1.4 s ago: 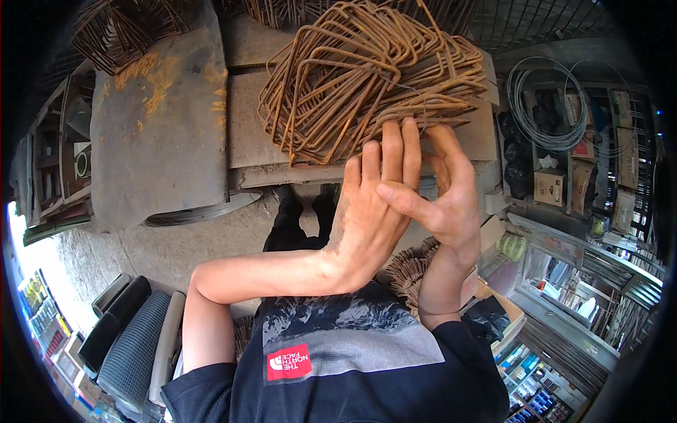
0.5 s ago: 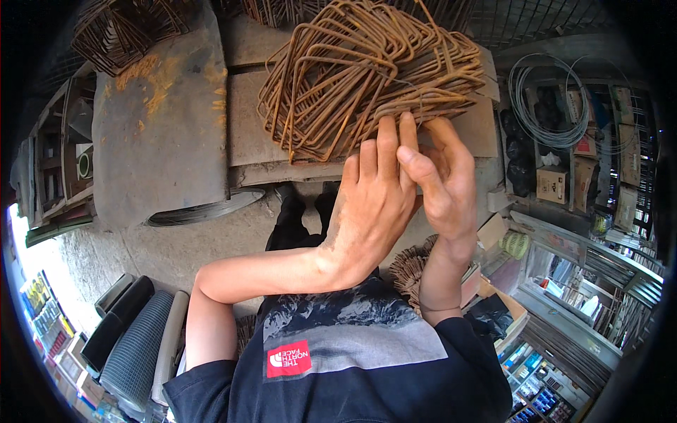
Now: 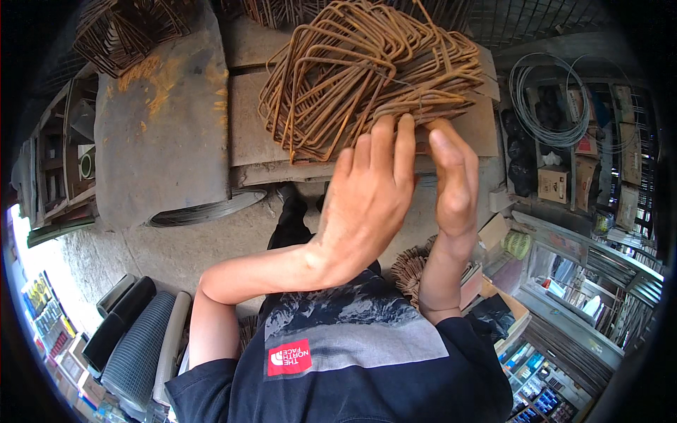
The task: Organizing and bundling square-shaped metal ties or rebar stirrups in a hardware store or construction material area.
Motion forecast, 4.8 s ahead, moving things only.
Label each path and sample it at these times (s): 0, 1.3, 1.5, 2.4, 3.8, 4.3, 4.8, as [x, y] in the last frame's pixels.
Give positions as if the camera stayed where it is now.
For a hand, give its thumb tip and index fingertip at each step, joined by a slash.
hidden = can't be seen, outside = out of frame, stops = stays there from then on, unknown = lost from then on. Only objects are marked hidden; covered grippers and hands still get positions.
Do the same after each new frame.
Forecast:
bundle of rusty square rebar stirrups: [367, 79] [364, 80] [368, 68] [320, 42] [343, 78] [348, 69] [355, 68]
left hand: [403, 178]/[400, 116] outside outside outside [328, 84]/[320, 46] [332, 104]/[335, 71] [332, 94]/[324, 71]
right hand: [425, 139]/[414, 123] [446, 63]/[452, 91] [446, 38]/[461, 74] [400, 6]/[412, 28] [365, 60]/[369, 89] [354, 80]/[359, 104] [337, 105]/[330, 118]

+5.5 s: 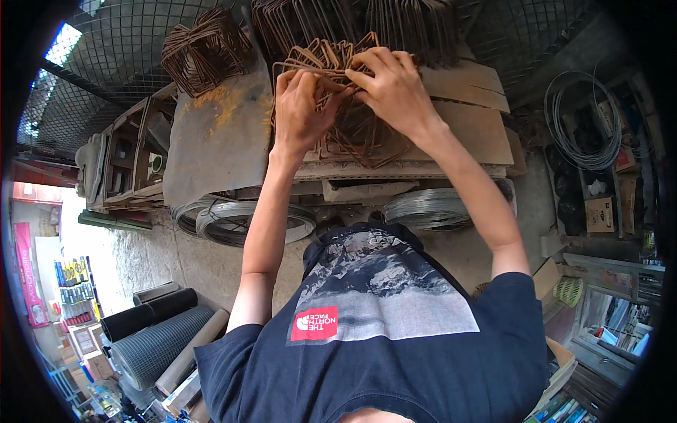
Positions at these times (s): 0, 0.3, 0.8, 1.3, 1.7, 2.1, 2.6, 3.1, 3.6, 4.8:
bundle of rusty square rebar stirrups: [343, 93] [346, 93] [343, 95] [349, 94] [348, 94] [347, 94] [348, 97] [346, 93] [345, 99] [323, 96]
left hand: [344, 93]/[334, 87] [339, 88]/[329, 82] [338, 89]/[323, 87] [338, 88]/[329, 85] [337, 90]/[328, 86] [340, 87]/[329, 83] [342, 89]/[333, 85] [328, 93]/[318, 88] [326, 101]/[317, 97] [299, 114]/[284, 114]
right hand: [362, 89]/[353, 69] [363, 86]/[360, 65] [355, 85]/[366, 69] [390, 99]/[409, 86] [369, 89]/[370, 59] [387, 99]/[395, 91] [378, 92]/[380, 64] [372, 97]/[386, 78] [366, 42]/[374, 48] [329, 38]/[339, 40]

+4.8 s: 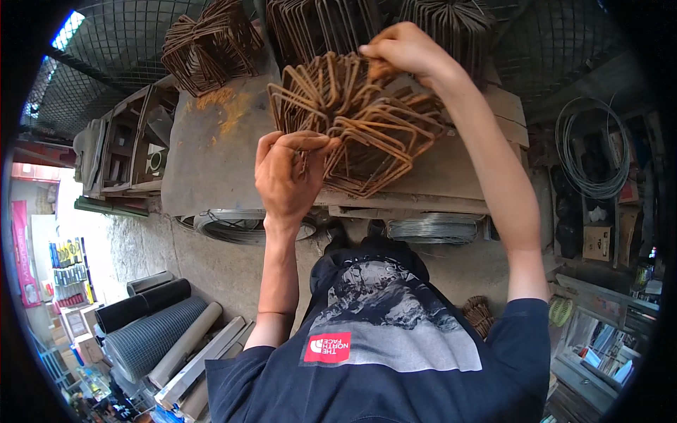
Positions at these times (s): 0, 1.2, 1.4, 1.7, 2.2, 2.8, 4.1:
bundle of rusty square rebar stirrups: [354, 118] [340, 126] [341, 127] [340, 128] [339, 133] [346, 129] [347, 131]
left hand: [329, 142]/[314, 144] [289, 145]/[279, 145] [287, 153]/[284, 151] [284, 151]/[270, 149] [302, 192]/[294, 201] [286, 201]/[283, 191] [278, 161]/[274, 167]
right hand: [364, 49]/[373, 51] [308, 190]/[291, 191] [311, 147]/[284, 155] [311, 137]/[286, 147] [320, 163]/[310, 181] [310, 164]/[308, 184] [423, 160]/[458, 135]

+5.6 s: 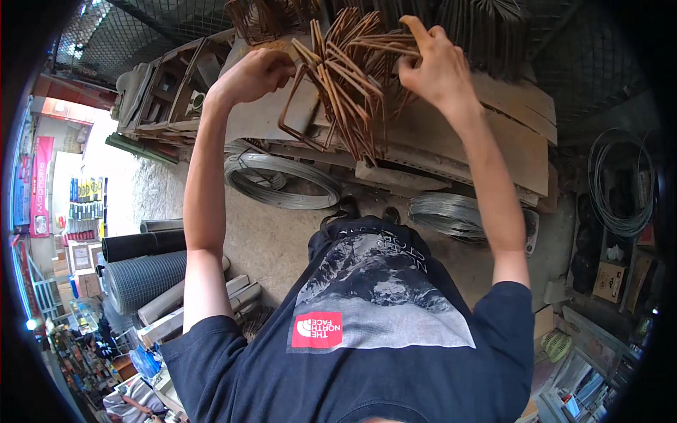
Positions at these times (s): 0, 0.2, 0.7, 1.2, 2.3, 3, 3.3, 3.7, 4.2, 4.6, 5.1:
bundle of rusty square rebar stirrups: [351, 79] [352, 80] [363, 82] [371, 87] [364, 75] [378, 60] [374, 59] [377, 59] [379, 57] [430, 65] [477, 88]
left hand: [288, 69]/[286, 74] [286, 66]/[288, 64] [301, 63]/[305, 56] [303, 63]/[304, 59] [297, 59]/[302, 52] [330, 56]/[330, 49] [338, 47]/[326, 52] [336, 48]/[327, 54] [325, 57]/[321, 54] [419, 50]/[413, 60] [482, 65]/[479, 74]
right hand: [410, 55]/[409, 17] [419, 64]/[416, 26] [436, 63]/[434, 20] [402, 114]/[417, 72] [335, 129]/[426, 89] [397, 81]/[449, 47] [312, 107]/[355, 81] [386, 89]/[415, 83] [321, 121]/[338, 114] [401, 121]/[430, 117] [527, 111]/[525, 136]

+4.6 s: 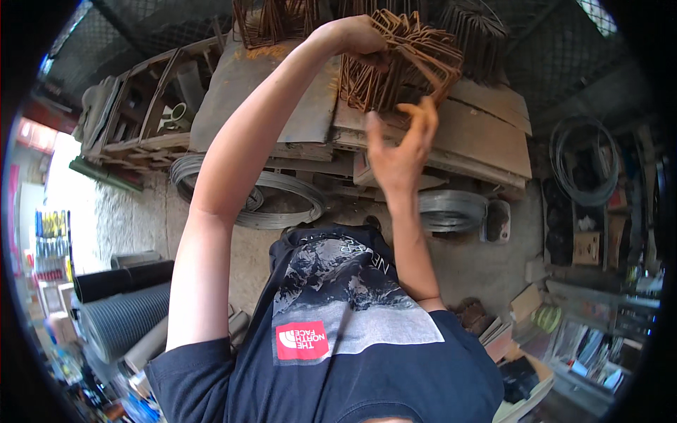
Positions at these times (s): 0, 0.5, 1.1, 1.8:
bundle of rusty square rebar stirrups: [400, 61] [444, 80] [444, 76] [434, 76]
left hand: [389, 47]/[383, 57] [448, 59]/[445, 68] [448, 65]/[438, 70] [426, 54]/[410, 45]
right hand: [378, 113]/[405, 108] [494, 96]/[493, 120] [445, 71]/[448, 95] [464, 81]/[448, 84]

